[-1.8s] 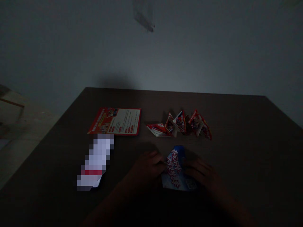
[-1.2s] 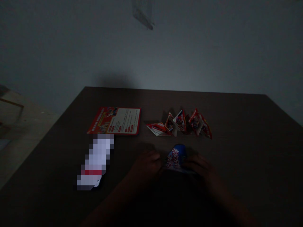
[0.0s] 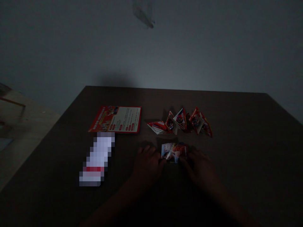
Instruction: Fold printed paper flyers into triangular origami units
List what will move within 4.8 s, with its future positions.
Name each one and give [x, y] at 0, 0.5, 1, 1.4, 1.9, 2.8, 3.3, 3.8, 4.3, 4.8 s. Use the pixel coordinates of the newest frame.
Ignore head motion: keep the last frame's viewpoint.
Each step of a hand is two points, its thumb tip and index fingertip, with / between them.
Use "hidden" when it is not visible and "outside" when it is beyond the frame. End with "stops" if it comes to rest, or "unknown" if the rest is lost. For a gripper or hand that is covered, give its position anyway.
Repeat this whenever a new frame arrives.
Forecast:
blue and red printed paper flyer: [173, 153] [174, 153] [174, 153] [174, 152] [173, 152] [173, 153] [178, 156] [177, 168] [176, 162] [174, 160]
left hand: [165, 159]/[160, 162] [167, 160]/[160, 162] [167, 162]/[160, 162] [168, 161]/[160, 161] [163, 162]/[159, 162] [158, 158]/[159, 154] [167, 163]/[166, 163] [165, 165]/[166, 162] [166, 160]/[165, 161] [160, 171]/[163, 167]
right hand: [182, 158]/[184, 163] [182, 157]/[184, 161] [179, 158]/[184, 161] [174, 160]/[184, 157] [183, 160]/[189, 163] [189, 160]/[192, 163] [187, 164]/[191, 152] [183, 177]/[177, 174] [177, 180]/[169, 170] [177, 173]/[169, 168]

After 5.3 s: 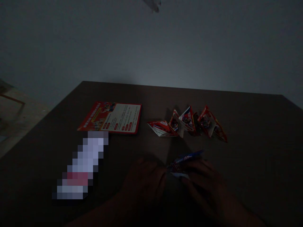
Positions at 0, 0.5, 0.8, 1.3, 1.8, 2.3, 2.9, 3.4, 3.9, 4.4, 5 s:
blue and red printed paper flyer: [181, 167] [184, 165] [185, 164] [185, 163] [185, 163] [186, 162] stops
left hand: [165, 176]/[168, 173] [172, 185]/[178, 173] [178, 196]/[183, 176] [178, 199]/[178, 177] [176, 201]/[179, 177] [178, 203]/[177, 174] [174, 201]/[175, 170] [178, 197]/[175, 165] stops
right hand: [186, 181]/[178, 179] [188, 172]/[187, 180] [187, 169]/[186, 175] [188, 168]/[188, 174] [187, 167]/[187, 172] [187, 166]/[188, 172] [189, 166]/[190, 172] stops

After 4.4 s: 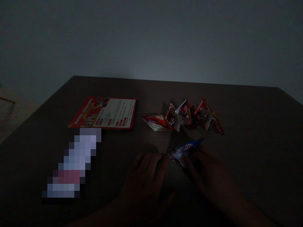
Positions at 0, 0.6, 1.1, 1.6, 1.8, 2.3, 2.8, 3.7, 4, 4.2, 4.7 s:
blue and red printed paper flyer: [183, 154] [183, 154] [183, 154] [183, 154] [183, 154] [184, 154] [183, 154] [185, 155] [186, 156] [187, 157] [189, 160]
left hand: [174, 191]/[170, 159] [174, 191]/[172, 160] [174, 187]/[171, 159] [174, 189]/[174, 163] stops
right hand: [186, 159]/[187, 165] [187, 159]/[188, 165] [186, 158]/[187, 165] [186, 158]/[187, 165] [186, 159]/[187, 166] [186, 158]/[187, 165] [185, 158]/[187, 166] [181, 162]/[190, 166] [185, 166]/[195, 170] [189, 169]/[198, 171] [202, 175]/[210, 174]

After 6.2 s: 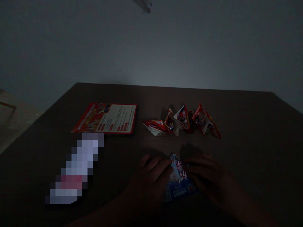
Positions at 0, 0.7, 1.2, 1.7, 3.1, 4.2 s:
blue and red printed paper flyer: [178, 179] [176, 176] [175, 173] [175, 169] stops
left hand: [165, 183]/[176, 170] [180, 200]/[176, 170] [176, 191]/[175, 168] [168, 173]/[170, 171] [169, 175]/[169, 173] [168, 170]/[162, 170]
right hand: [192, 174]/[181, 169] [188, 194]/[178, 172] [186, 191]/[177, 169] [188, 181]/[180, 170] [183, 175]/[182, 177] [178, 171]/[186, 176]

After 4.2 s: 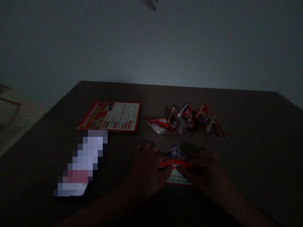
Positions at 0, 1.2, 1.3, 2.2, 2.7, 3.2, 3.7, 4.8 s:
blue and red printed paper flyer: [176, 166] [176, 167] [176, 167] [178, 168] [181, 175] [182, 173] [186, 183] [186, 163]
left hand: [172, 168]/[166, 167] [158, 164]/[152, 167] [156, 164]/[150, 168] [156, 166]/[159, 166] [171, 179]/[172, 176] [165, 180]/[170, 180] [168, 184]/[172, 184] [161, 172]/[171, 171]
right hand: [181, 169]/[190, 173] [193, 167]/[200, 174] [194, 168]/[200, 173] [196, 164]/[193, 157] [196, 167]/[194, 163] [193, 171]/[191, 161] [193, 174]/[190, 168] [209, 168]/[210, 163]

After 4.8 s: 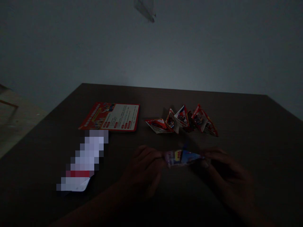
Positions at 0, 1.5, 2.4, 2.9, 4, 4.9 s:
blue and red printed paper flyer: [182, 158] [187, 172] [185, 174] [183, 170] [180, 172] [176, 170]
left hand: [158, 168]/[167, 166] [160, 167]/[168, 162] [169, 177]/[175, 171] [170, 177]/[174, 173] [172, 186]/[175, 172] [173, 187]/[178, 170]
right hand: [202, 163]/[203, 158] [201, 160]/[204, 152] [194, 160]/[192, 154] [193, 160]/[194, 156] [188, 161]/[184, 152] [186, 179]/[179, 163]

